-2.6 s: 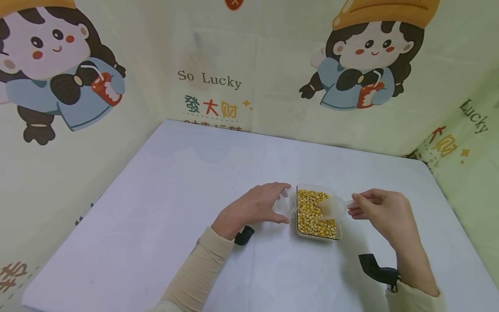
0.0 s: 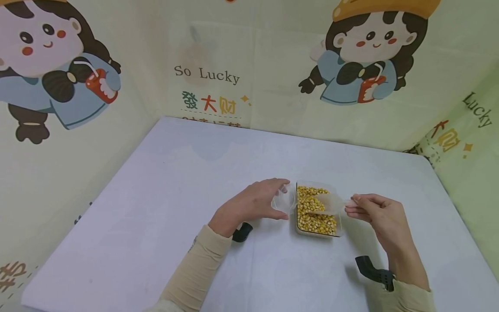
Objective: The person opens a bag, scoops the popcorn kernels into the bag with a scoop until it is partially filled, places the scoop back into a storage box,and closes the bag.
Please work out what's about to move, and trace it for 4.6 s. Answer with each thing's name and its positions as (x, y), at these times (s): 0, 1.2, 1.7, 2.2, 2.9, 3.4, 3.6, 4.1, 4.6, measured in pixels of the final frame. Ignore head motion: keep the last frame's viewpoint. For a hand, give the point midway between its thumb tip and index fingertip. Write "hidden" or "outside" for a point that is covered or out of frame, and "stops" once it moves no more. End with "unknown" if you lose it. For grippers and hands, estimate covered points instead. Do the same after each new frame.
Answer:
translucent plastic scoop: (328, 204) (331, 198) (333, 197) (328, 197) (319, 198) (316, 199) (319, 199) (331, 198) (344, 201)
right hand: (354, 198) (363, 197) (367, 196) (363, 194) (353, 193) (351, 194) (353, 195) (367, 193) (379, 198)

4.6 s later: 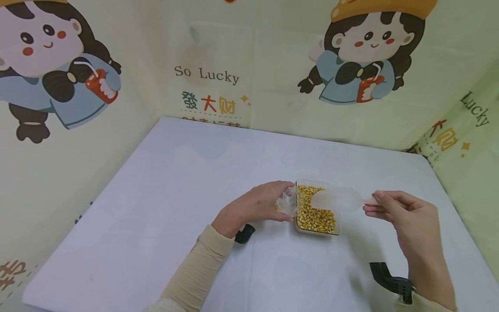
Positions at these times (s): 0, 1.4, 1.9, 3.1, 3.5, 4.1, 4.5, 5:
translucent plastic scoop: (342, 199) (354, 215) (348, 217) (332, 218) (329, 217) (329, 216) (330, 214) (332, 212)
right hand: (377, 196) (382, 205) (373, 207) (354, 209) (350, 210) (352, 208) (357, 206) (364, 205)

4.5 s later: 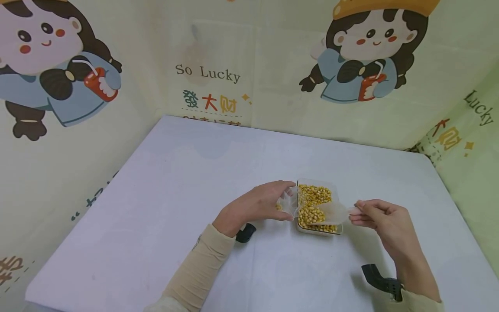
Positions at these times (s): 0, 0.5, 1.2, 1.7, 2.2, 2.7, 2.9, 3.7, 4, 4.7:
translucent plastic scoop: (331, 213) (333, 212) (338, 208) (333, 197) (326, 195) (321, 196) (319, 196) (315, 196) (316, 196) (337, 191)
right hand: (358, 206) (365, 205) (369, 205) (365, 193) (359, 189) (354, 189) (353, 188) (346, 189) (349, 189) (372, 188)

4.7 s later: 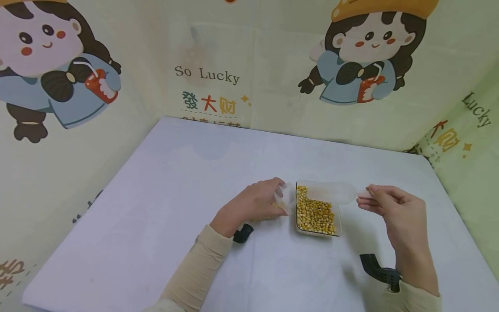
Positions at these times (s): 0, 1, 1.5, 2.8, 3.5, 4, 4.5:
translucent plastic scoop: (336, 192) (346, 191) (345, 189) (335, 190) (327, 193) (324, 196) (323, 196)
right hand: (371, 189) (375, 186) (372, 183) (358, 183) (352, 185) stops

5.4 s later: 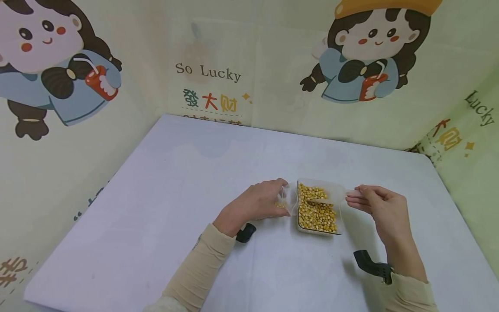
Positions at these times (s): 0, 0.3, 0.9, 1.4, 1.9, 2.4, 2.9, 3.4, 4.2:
translucent plastic scoop: (330, 194) (331, 193) (333, 192) (334, 192) (330, 192) (324, 193) (319, 194) (317, 194) (331, 192)

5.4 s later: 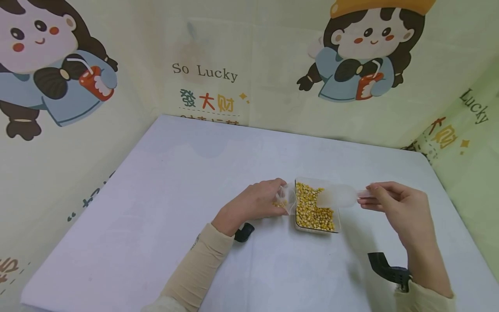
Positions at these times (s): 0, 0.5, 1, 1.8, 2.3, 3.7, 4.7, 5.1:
translucent plastic scoop: (341, 196) (344, 198) (344, 199) (334, 204) (329, 205) (325, 205) (325, 201) (327, 199)
right hand: (370, 187) (373, 187) (370, 187) (358, 192) (354, 194) (350, 197) (354, 194) (357, 193)

